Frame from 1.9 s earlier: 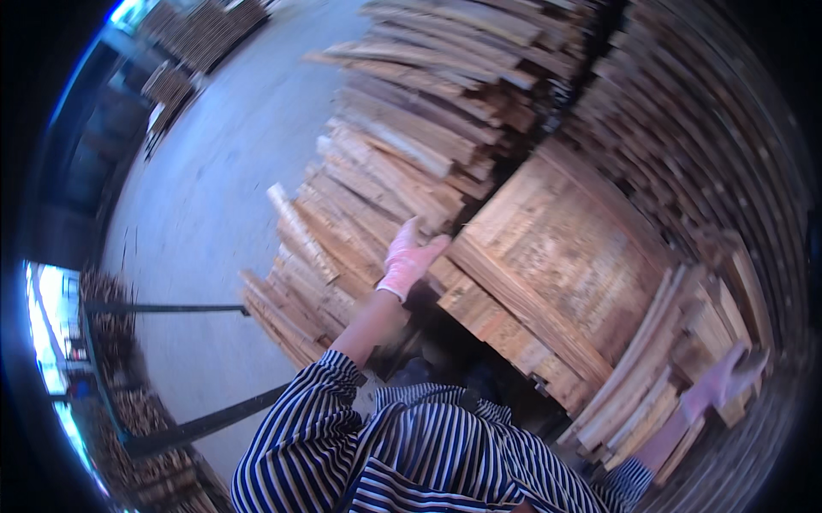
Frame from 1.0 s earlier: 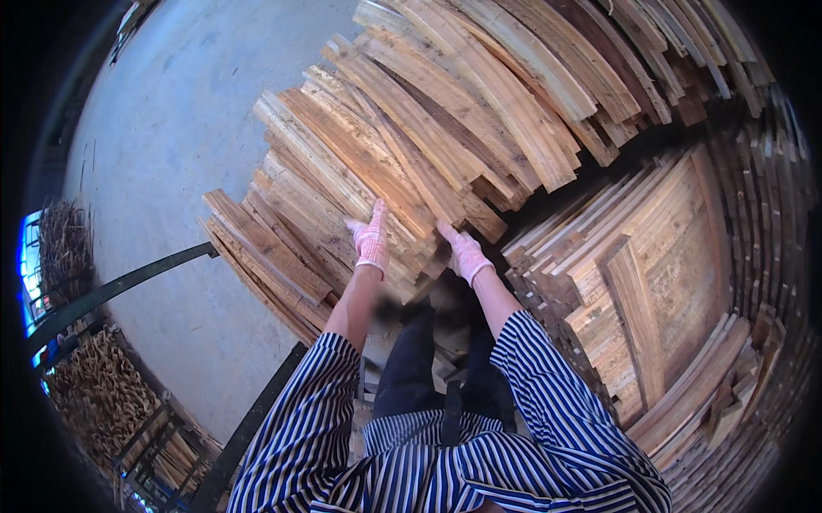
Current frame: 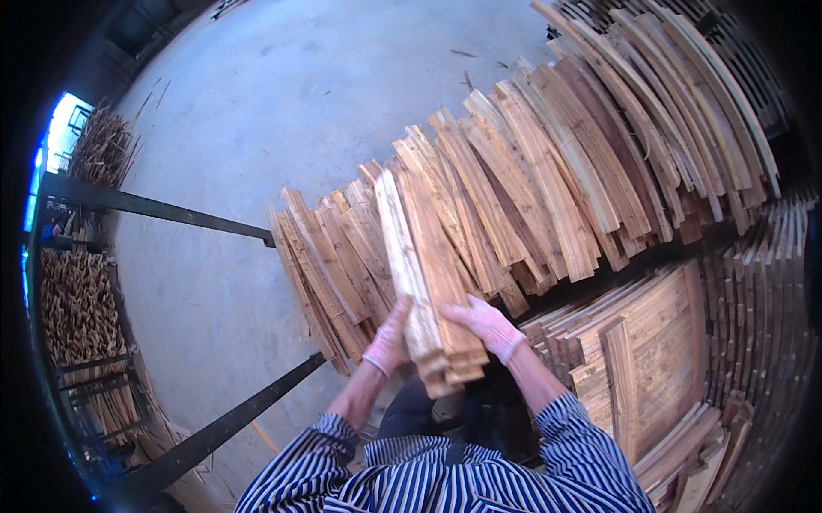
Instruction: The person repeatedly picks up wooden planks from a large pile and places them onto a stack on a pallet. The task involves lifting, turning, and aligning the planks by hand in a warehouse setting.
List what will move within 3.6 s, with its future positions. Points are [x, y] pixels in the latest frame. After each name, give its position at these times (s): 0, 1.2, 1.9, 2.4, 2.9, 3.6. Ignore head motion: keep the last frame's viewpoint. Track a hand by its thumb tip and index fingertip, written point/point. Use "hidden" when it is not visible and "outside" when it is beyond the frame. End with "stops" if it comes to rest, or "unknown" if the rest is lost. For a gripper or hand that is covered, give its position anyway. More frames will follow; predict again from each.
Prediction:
bundle of pale and orange wooden planks: [428, 276] [693, 501] [702, 455] stops
bundle of brown wooden planks: [321, 259] [321, 259] [321, 259] [321, 259] [321, 259] [332, 274]
left hand: [405, 298]/[430, 302] [690, 472]/[713, 455] [607, 430]/[614, 391] [412, 365]/[403, 365] [345, 348]/[365, 369] [387, 333]/[395, 329]
right hand: [442, 309]/[443, 302] [681, 487]/outside [672, 497]/[684, 505] [495, 386]/[497, 370] [388, 330]/[400, 313] [356, 267]/[368, 268]

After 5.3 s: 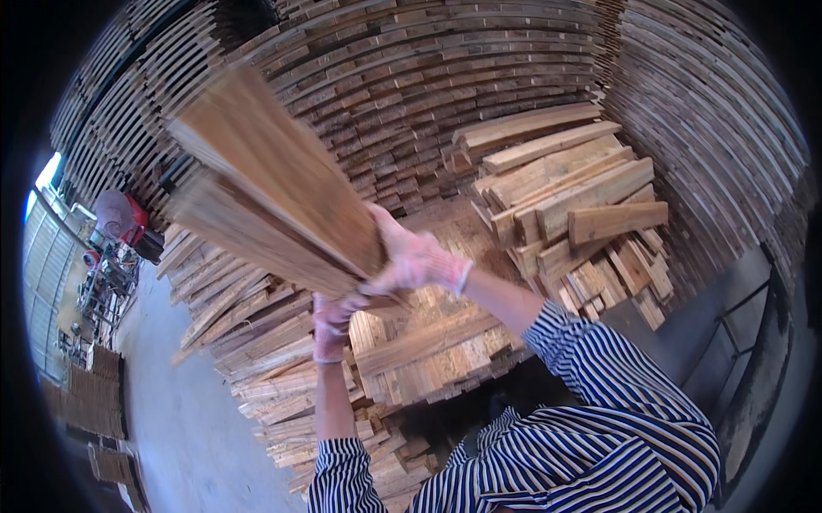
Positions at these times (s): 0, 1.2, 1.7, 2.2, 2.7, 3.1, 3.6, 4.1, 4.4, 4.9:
bundle of brown wooden planks: [283, 199] [547, 129] hidden hidden hidden hidden hidden [499, 148] [499, 148] hidden
bundle of tan wooden planks: outside outside outside outside outside [342, 499] [366, 501] [305, 484] [265, 355] [521, 125]
left hand: [331, 300]/[348, 276] [467, 275]/[433, 260] [407, 492]/[408, 504] outside outside [369, 492]/[379, 484] [419, 501]/[424, 485] [376, 490]/[358, 486] [318, 450]/[283, 412] [503, 130]/[481, 95]
right hand: [353, 222]/[349, 237] [565, 148]/[572, 121] [436, 242]/[423, 209] [430, 487]/[417, 473] outside/[390, 493] [371, 478]/[375, 463] [390, 486]/[395, 488] [338, 493]/[304, 465] [350, 437]/[327, 354] [507, 127]/[559, 137]

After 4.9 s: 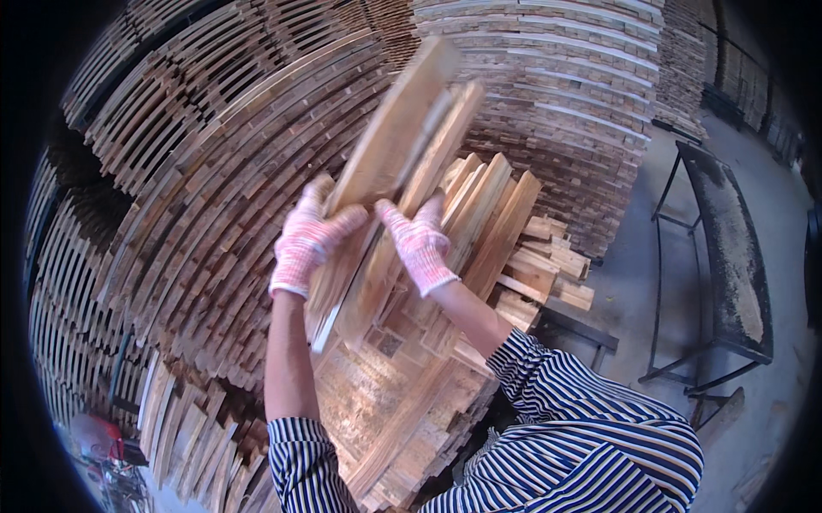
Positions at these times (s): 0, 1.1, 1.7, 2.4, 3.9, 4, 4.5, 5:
bundle of tan wooden planks: [385, 199] [393, 216] stops
bundle of light wooden planks: outside outside outside outside outside outside [181, 486] [259, 307]
left hand: [366, 216]/[335, 183] outside outside outside outside outside [248, 506]/[223, 498] [283, 383]/[243, 358]
right hand: [378, 203]/[445, 180] [402, 512]/[371, 493] [391, 496]/[410, 489] outside outside outside [286, 507]/[237, 461] [289, 413]/[275, 370]

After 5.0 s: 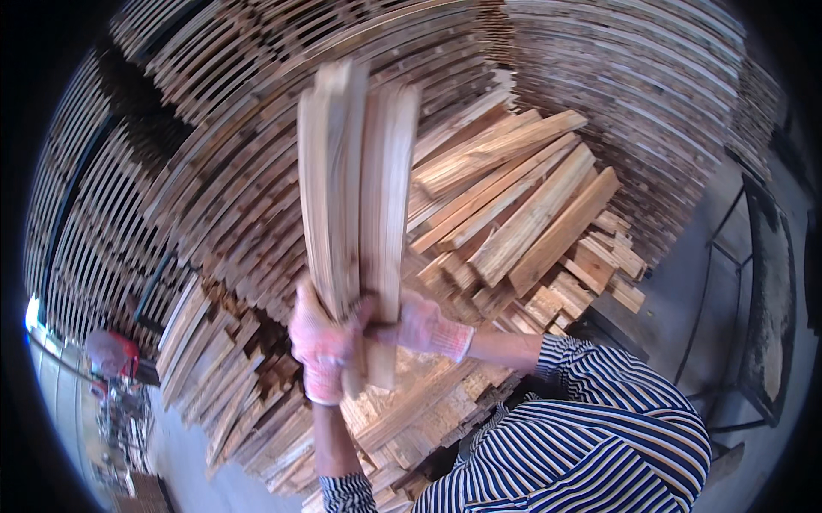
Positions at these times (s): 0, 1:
bundle of light wooden planks: [357, 218] [462, 145]
left hand: [372, 301]/[328, 268] [453, 486]/[434, 486]
right hand: [366, 334]/[357, 287] [474, 133]/[465, 114]

